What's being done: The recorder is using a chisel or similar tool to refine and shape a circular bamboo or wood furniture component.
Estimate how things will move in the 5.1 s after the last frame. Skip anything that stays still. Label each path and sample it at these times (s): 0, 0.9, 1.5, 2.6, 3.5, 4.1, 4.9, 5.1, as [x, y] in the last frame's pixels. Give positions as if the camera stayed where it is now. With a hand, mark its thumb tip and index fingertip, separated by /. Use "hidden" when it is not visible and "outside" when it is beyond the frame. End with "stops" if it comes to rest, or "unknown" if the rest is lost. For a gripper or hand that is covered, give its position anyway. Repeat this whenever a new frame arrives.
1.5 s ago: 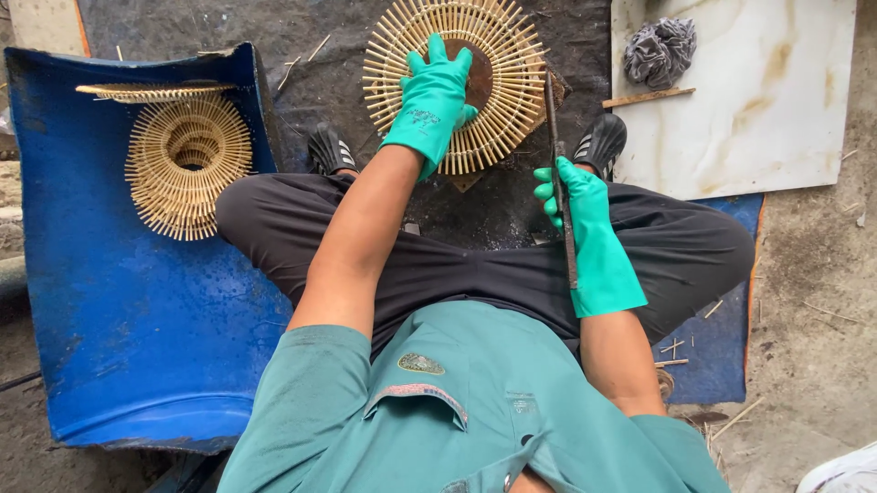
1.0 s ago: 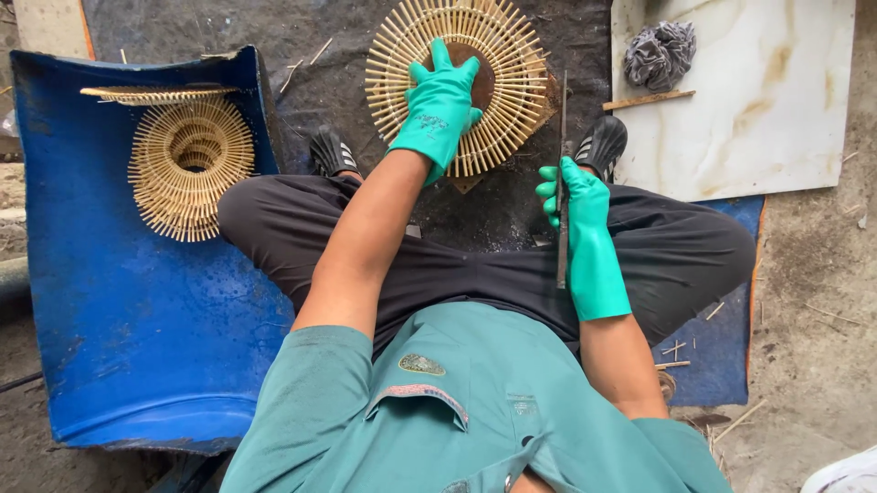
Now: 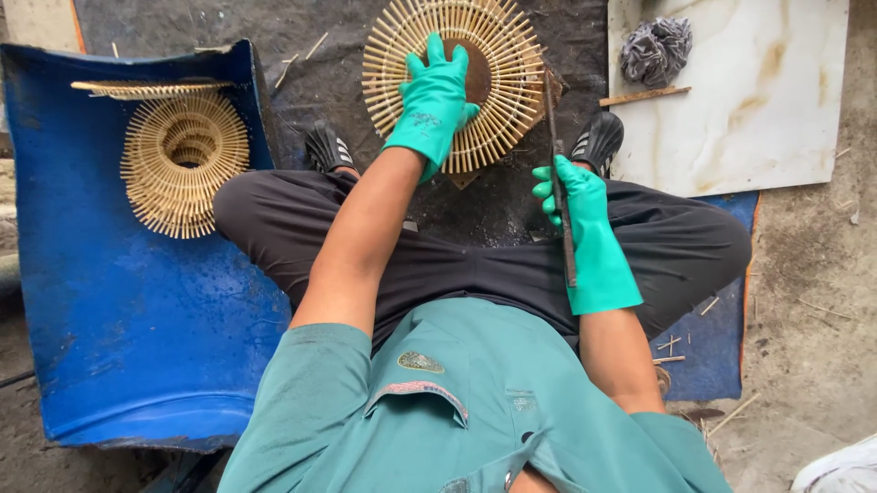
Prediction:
left hand: [470, 118]/[460, 47] [470, 112]/[458, 42] [469, 117]/[466, 54] [465, 120]/[457, 48] [465, 121]/[468, 58] [457, 123]/[469, 65] [448, 124]/[471, 86] [440, 123]/[470, 88]

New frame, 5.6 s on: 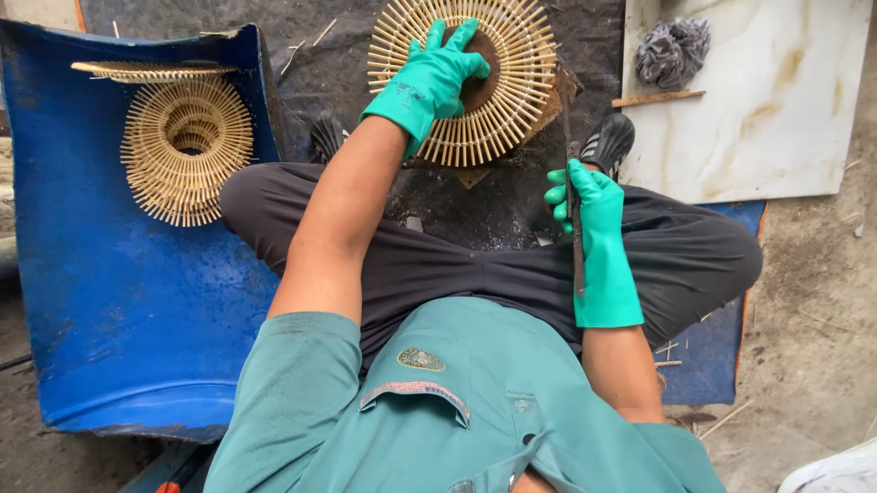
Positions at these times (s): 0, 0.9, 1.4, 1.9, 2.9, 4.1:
round spoked bamboo piece with wooden center disc: [462, 71] [459, 70] [459, 71] [461, 67] [473, 61] [484, 60]
left hand: [452, 111]/[483, 75] [478, 106]/[478, 53] [479, 103]/[473, 50] [473, 107]/[461, 35] [487, 98]/[495, 60] [475, 114]/[483, 104]

